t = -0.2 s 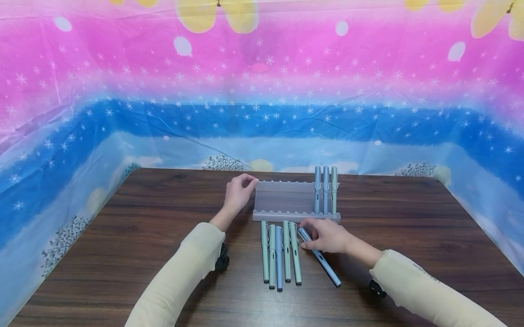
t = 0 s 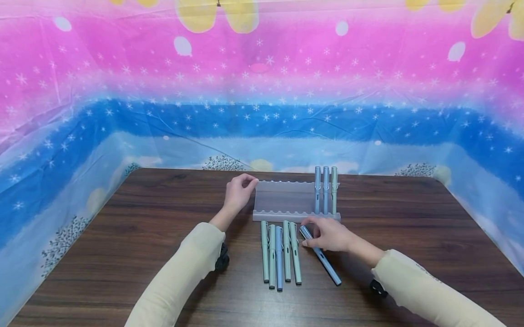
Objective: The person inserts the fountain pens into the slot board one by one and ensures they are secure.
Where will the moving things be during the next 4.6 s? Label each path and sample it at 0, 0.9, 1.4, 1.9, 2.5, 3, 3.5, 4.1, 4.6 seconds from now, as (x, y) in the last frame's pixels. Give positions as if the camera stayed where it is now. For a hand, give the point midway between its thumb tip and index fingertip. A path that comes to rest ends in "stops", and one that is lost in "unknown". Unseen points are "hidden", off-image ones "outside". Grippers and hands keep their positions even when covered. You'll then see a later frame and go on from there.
blue fountain pen: (321, 255) (317, 227) (315, 212) (316, 195) (314, 185) (311, 190) stops
right hand: (295, 230) (299, 201) (299, 187) (304, 173) (304, 164) (303, 170) stops

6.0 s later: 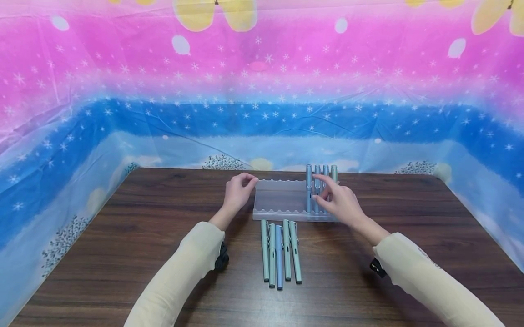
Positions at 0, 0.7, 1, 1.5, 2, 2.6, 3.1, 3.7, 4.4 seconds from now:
green fountain pen: (296, 252) (296, 252) (296, 252) (296, 252) (296, 252) (300, 253) (307, 254) (310, 255) (312, 257)
right hand: (306, 185) (299, 206) (296, 213) (294, 222) (289, 225) (288, 225) (291, 227) stops

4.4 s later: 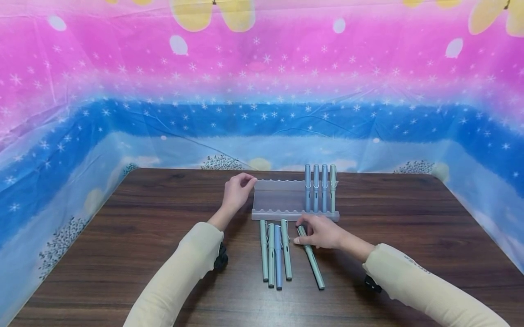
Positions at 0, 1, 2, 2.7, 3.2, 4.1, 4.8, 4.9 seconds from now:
green fountain pen: (311, 257) (309, 247) (311, 207) (306, 189) (302, 185) (300, 190) stops
right hand: (289, 230) (288, 217) (297, 180) (295, 167) (294, 164) (290, 173) stops

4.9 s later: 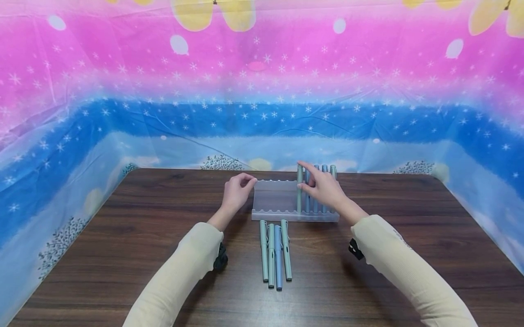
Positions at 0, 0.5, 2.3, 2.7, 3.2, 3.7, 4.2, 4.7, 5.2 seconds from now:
right hand: (291, 173) (291, 172) (293, 198) (291, 207) (287, 214) (283, 222) (280, 223) (282, 225) (279, 228)

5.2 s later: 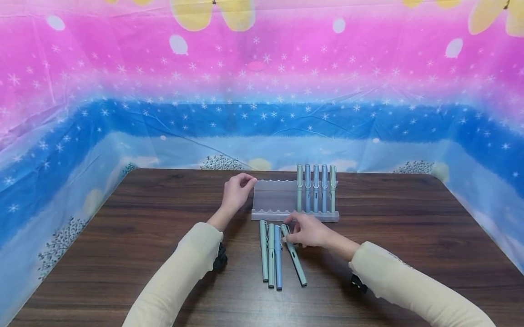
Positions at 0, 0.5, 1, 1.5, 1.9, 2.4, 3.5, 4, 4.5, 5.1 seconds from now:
green fountain pen: (294, 255) (299, 255) (303, 252) (300, 243) (297, 230) (297, 215) (296, 186) (293, 185) (292, 189) (291, 190)
right hand: (279, 228) (278, 230) (280, 228) (279, 217) (280, 203) (283, 190) (286, 164) (285, 164) (283, 170) (283, 172)

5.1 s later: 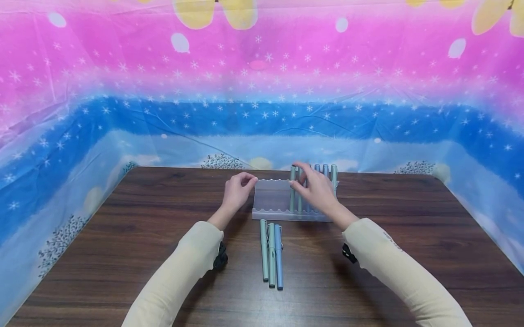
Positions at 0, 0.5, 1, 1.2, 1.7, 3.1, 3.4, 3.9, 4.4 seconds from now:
right hand: (285, 172) (287, 172) (285, 172) (285, 171) (286, 170) (284, 204) (281, 212) (277, 220) (274, 225)

